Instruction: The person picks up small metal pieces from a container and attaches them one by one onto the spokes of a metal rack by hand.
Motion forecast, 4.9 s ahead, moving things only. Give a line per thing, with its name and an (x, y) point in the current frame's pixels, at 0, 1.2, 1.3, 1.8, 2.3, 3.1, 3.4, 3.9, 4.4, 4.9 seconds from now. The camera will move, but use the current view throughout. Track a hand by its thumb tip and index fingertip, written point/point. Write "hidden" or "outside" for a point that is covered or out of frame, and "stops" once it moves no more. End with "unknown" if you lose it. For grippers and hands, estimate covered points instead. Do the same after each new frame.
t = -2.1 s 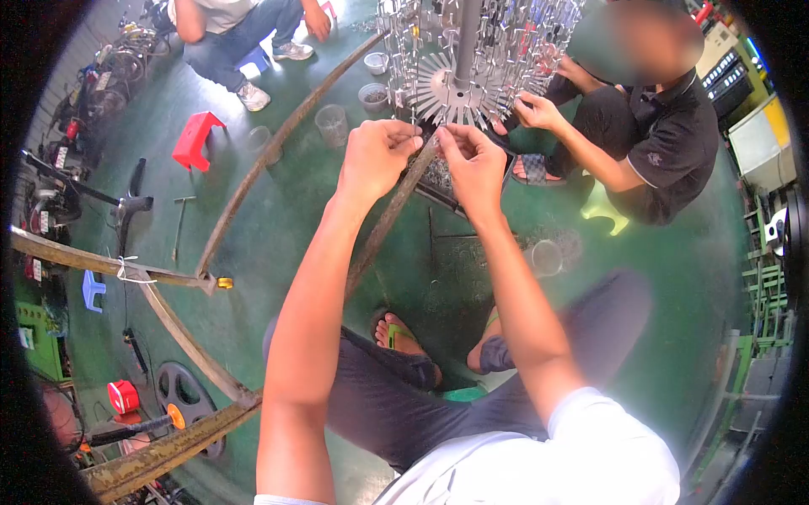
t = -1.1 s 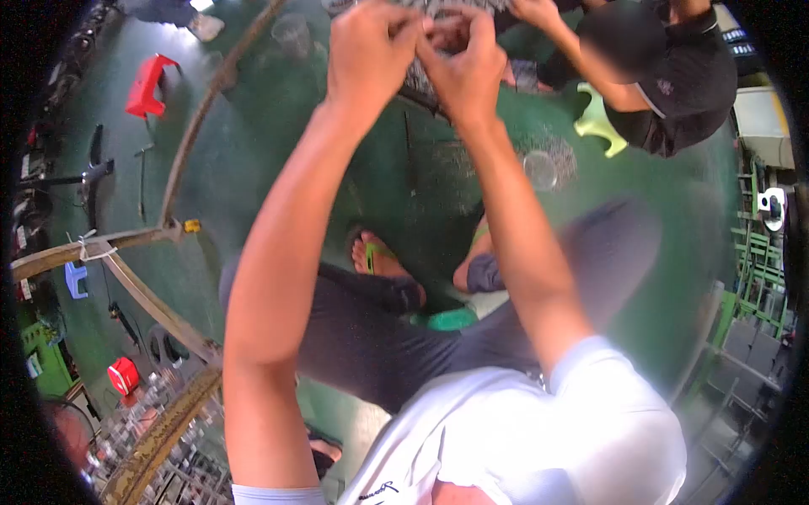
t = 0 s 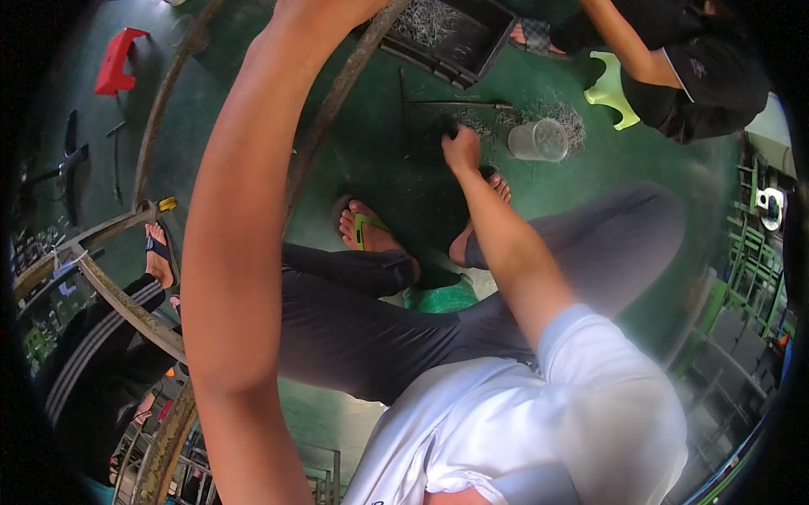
right hand: (442, 136)/(451, 129) (440, 124)/(442, 122) (440, 125)/(441, 121) (445, 121)/(442, 116) (443, 136)/(449, 131) (464, 8)/outside (451, 4)/outside outside outside outside

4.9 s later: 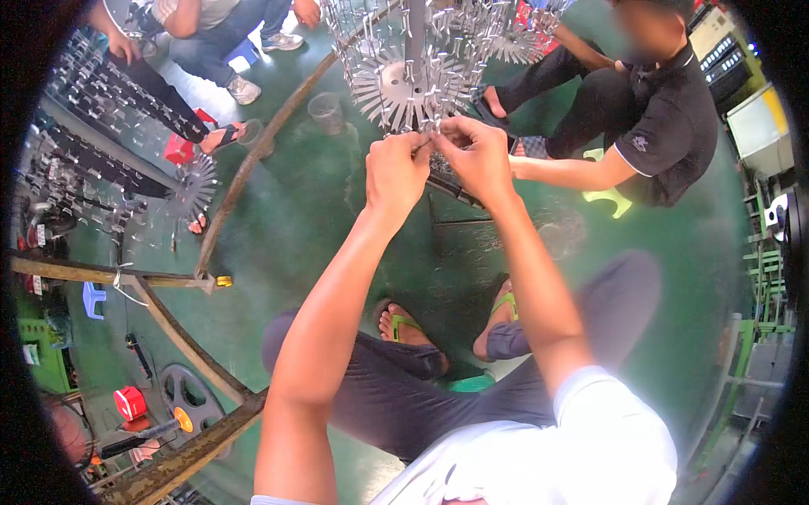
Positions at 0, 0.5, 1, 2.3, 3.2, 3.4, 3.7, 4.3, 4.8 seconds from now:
chain of small metal pieces: hidden hidden hidden hidden hidden (421, 122) (414, 118) (431, 133) (465, 155)
left hand: (430, 146)/(423, 140) (430, 149)/(428, 143) (423, 142)/(419, 143) (409, 125)/(422, 131) (412, 128)/(422, 134) (412, 132)/(423, 133) (408, 137)/(426, 132) (423, 158)/(428, 165) (462, 161)/(457, 153)
right hand: (437, 137)/(439, 126) (438, 134)/(442, 128) (421, 121)/(431, 117) (441, 129)/(453, 130) (436, 143)/(447, 138) (422, 127)/(432, 122) (411, 126)/(429, 115) (429, 140)/(435, 141) (451, 167)/(463, 173)

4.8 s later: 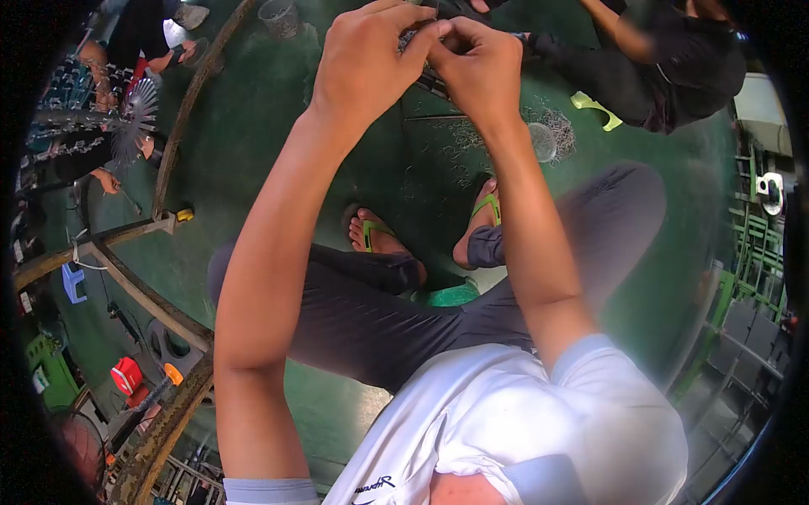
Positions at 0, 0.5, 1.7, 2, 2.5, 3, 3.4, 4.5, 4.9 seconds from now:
chain of small metal pieces: (440, 18) (433, 10) (401, 17) (406, 21) hidden hidden hidden (404, 21) (403, 21)
left hand: (436, 19)/(429, 12) (430, 15)/(421, 6) (406, 11)/(398, 9) (406, 13)/(401, 12) (399, 15)/(397, 13) (406, 10)/(403, 10) stops
right hand: (421, 33)/(438, 43) (448, 105)/(454, 109) (428, 54)/(434, 44) (424, 44)/(426, 33) (412, 149)/(423, 144) (372, 206)/(376, 200) (386, 190)/(389, 184) (409, 52)/(417, 40) (405, 49)/(413, 37)

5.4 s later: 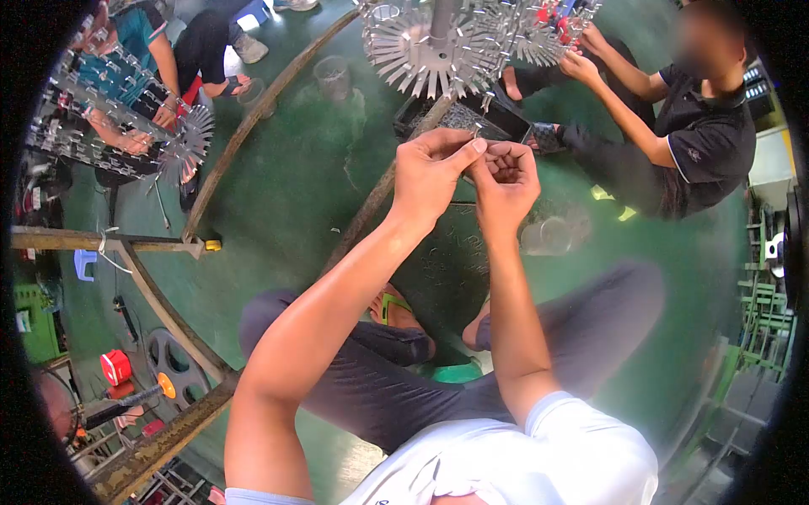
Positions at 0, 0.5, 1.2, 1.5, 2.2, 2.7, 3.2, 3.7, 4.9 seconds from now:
chain of small metal pieces: (479, 136) (489, 137) (478, 134) (477, 131) (465, 118) (453, 108) (437, 103) (438, 92) (455, 98)
small wire hook: (482, 153) hidden hidden hidden hidden (449, 119) (438, 117) (438, 104) (455, 110)
left hand: (480, 143)/(476, 138) (480, 158)/(476, 153) (468, 154)/(463, 151) (464, 144)/(460, 138) (461, 127)/(457, 120) (452, 128)/(450, 124) (437, 123)/(433, 121) (439, 108)/(435, 103) (430, 89)/(439, 101)
right hand: (474, 150)/(491, 147) (400, 219)/(406, 214) (330, 228)/(328, 219) (321, 198)/(322, 191) (453, 96)/(458, 99) (461, 120)/(467, 109) (445, 107)/(454, 104) (438, 94)/(448, 94) (463, 101)/(471, 100)

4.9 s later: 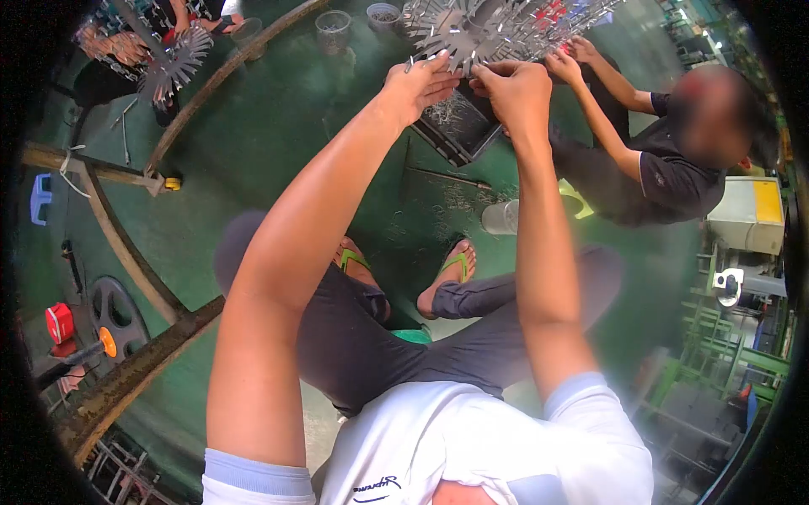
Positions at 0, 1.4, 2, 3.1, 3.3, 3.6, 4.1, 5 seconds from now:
spoked metal rack: (466, 30) (450, 21) stops
chain of small metal pieces: hidden (455, 49) (465, 75) (477, 94) (472, 88) (458, 66) (448, 64) (449, 79)
small wire hook: hidden hidden hidden hidden hidden hidden (466, 91) (446, 91)
left hand: (447, 53)/(449, 66) (438, 72)/(452, 81) (413, 103)/(393, 117) (480, 103)/(464, 94) (474, 91)/(458, 87) (464, 71)/(444, 66) (453, 73)/(433, 70) (436, 98)/(431, 92)
right hand: (478, 68)/(483, 71) (462, 53)/(463, 68) (466, 84)/(459, 105) (424, 211)/(433, 208) (418, 195)/(427, 194) (414, 189)/(425, 189) (468, 101)/(476, 91) (454, 91)/(461, 85)

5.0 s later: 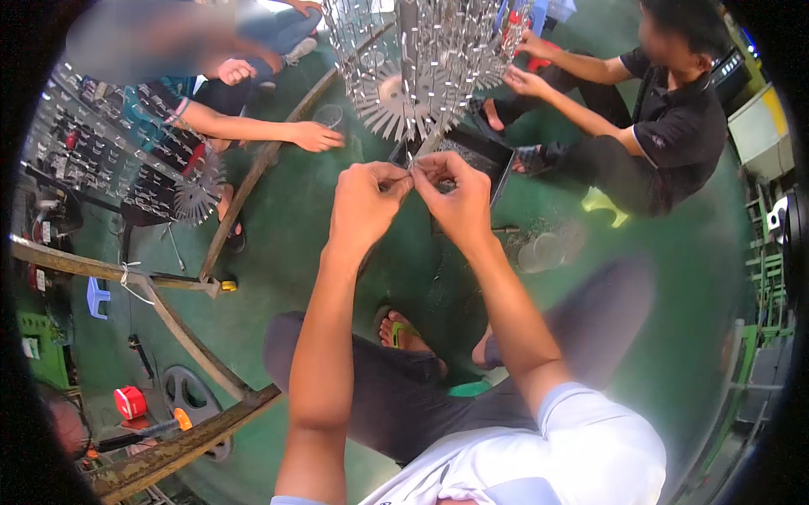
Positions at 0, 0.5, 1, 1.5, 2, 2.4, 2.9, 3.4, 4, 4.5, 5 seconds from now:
chain of small metal pieces: (411, 162) (397, 141) (418, 133) (407, 124) hidden hidden hidden hidden hidden hidden hidden
small wire hook: (412, 173) (397, 154) (417, 146) (409, 131) hidden hidden hidden hidden hidden hidden hidden
chain of small metal pieces: hidden hidden hidden hidden (441, 136) (458, 184) (459, 191) (464, 165) (466, 158) (464, 169) (461, 164)
left hand: (406, 182)/(402, 177) (400, 165)/(399, 155) (419, 159)/(416, 153) (382, 125)/(393, 125) (411, 175)/(419, 171) (461, 173)/(449, 160) (462, 170)/(455, 167) (462, 172)/(454, 162) (468, 170)/(462, 158) (466, 168)/(462, 161) (465, 170)/(461, 167)
right hand: (417, 172)/(421, 163) (404, 144)/(410, 141) (424, 131)/(429, 132) (411, 120)/(422, 120) (442, 140)/(453, 138) (457, 175)/(470, 176) (469, 177)/(464, 171) (488, 263)/(499, 254) (478, 242)/(505, 228) (502, 238)/(511, 235) (536, 220)/(537, 220)

